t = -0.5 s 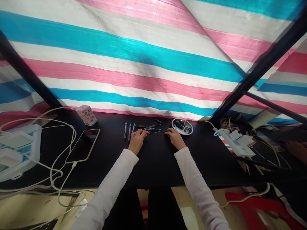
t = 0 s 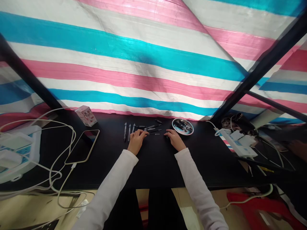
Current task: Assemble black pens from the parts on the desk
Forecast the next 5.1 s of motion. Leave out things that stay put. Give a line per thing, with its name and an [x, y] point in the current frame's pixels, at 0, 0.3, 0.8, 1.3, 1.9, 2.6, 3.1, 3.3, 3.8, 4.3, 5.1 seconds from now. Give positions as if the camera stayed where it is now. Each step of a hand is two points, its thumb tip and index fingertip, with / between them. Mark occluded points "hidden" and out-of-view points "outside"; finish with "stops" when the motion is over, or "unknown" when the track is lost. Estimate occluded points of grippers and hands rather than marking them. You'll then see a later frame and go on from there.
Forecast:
black click pen: [143, 134] [144, 133] [143, 132] [142, 132] [143, 132] [144, 132] [148, 136] stops
left hand: [145, 135]/[148, 134] [145, 134]/[149, 132] [143, 133]/[147, 131] [144, 133]/[147, 131] [144, 133]/[147, 131] [145, 134]/[148, 132] [150, 138]/[152, 136] stops
right hand: [170, 136]/[164, 135] [169, 136]/[164, 136] [166, 134]/[164, 132] [167, 132]/[167, 129] [168, 131]/[169, 129] [165, 133]/[166, 131] [160, 138]/[161, 137] [159, 139]/[160, 138] [159, 138]/[159, 137] [159, 137]/[157, 135] [159, 138]/[159, 139]

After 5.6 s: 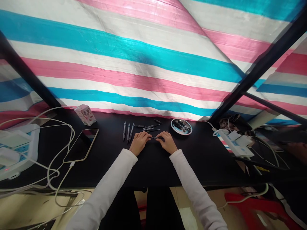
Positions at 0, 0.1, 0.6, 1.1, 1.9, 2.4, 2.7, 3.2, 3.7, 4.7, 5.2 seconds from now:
black click pen: [124, 131] [124, 131] [124, 131] [124, 131] [124, 131] [124, 131] [124, 131] [124, 131] [124, 131] [124, 124] [123, 128]
black click pen: [129, 132] [129, 132] [129, 132] [129, 132] [129, 132] [129, 132] [129, 132] [129, 132] [129, 132] [127, 125] [125, 129]
black click pen: [131, 132] [131, 132] [131, 132] [131, 132] [131, 132] [131, 132] [131, 132] [131, 132] [130, 130] [129, 126] [126, 130]
black click pen: [150, 138] [150, 138] [149, 139] [149, 138] [152, 133] [151, 139] [152, 139] [148, 139] [136, 131] [130, 127] [128, 131]
left hand: [150, 138]/[151, 137] [150, 139]/[152, 137] [150, 139]/[152, 137] [150, 138]/[151, 138] [153, 123]/[149, 118] [151, 123]/[156, 125] [153, 124]/[155, 126] [151, 124]/[151, 126] [140, 127]/[139, 123] [129, 130]/[126, 124] [145, 132]/[149, 127]
right hand: [157, 139]/[157, 138] [158, 138]/[157, 141] [156, 138]/[157, 142] [156, 139]/[156, 138] [159, 134]/[156, 136] [164, 130]/[157, 135] [164, 130]/[157, 135] [165, 130]/[157, 135] [167, 130]/[163, 133] [183, 131]/[180, 130] [170, 128]/[170, 126]

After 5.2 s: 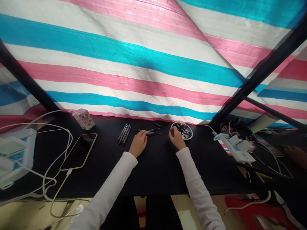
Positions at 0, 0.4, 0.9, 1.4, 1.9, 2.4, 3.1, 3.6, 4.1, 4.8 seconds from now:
black click pen: [149, 133] [147, 134] [145, 139] [142, 136] [142, 136] [142, 136] [143, 135] [143, 136] stops
left hand: [145, 137]/[149, 132] [150, 139]/[153, 134] [149, 140]/[148, 140] [146, 136]/[146, 137] [146, 136]/[145, 137] [146, 136]/[146, 137] [148, 138]/[151, 132] [147, 138]/[148, 136] stops
right hand: [170, 132]/[170, 131] [163, 138]/[162, 136] [163, 136]/[159, 136] [162, 137]/[159, 135] [161, 136]/[158, 136] [160, 137]/[157, 136] [165, 135]/[161, 134] stops

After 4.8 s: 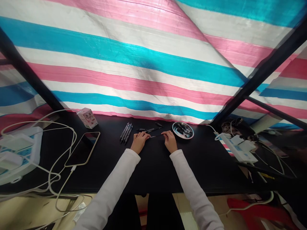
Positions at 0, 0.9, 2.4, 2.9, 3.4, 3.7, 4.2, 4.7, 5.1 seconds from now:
black pen grip piece: [159, 125] [159, 125] [163, 130] [164, 129] [166, 131] [161, 129] [158, 133] hidden hidden
right hand: [165, 135]/[161, 134] [158, 138]/[155, 136] [167, 132]/[168, 130] [169, 131]/[170, 128] [168, 131]/[170, 126] [163, 133]/[162, 129] [161, 136]/[158, 132] [156, 141]/[153, 136] [155, 141]/[154, 138]

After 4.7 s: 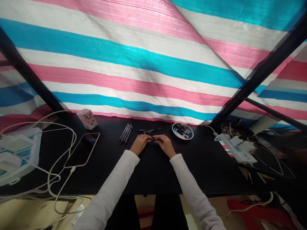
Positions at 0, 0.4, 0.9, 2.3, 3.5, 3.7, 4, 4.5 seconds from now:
left hand: [150, 140]/[152, 139] [151, 141]/[153, 140] [149, 139]/[152, 138] [151, 140]/[153, 139] [152, 125]/[149, 120] [154, 125]/[154, 124] [155, 126]/[155, 127] [154, 124]/[152, 126]
right hand: [156, 141]/[153, 137] [154, 142]/[154, 139] [155, 142]/[156, 137] [158, 139]/[155, 140] [160, 136]/[156, 143] stops

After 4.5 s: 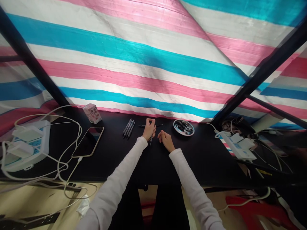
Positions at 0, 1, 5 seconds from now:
black click pen: [152, 134] [152, 133] [133, 128]
left hand: [156, 119]/[154, 122] [151, 115]/[151, 116] [212, 208]/[212, 195]
right hand: [162, 131]/[158, 138] [161, 131]/[158, 138] [159, 129]/[155, 126]

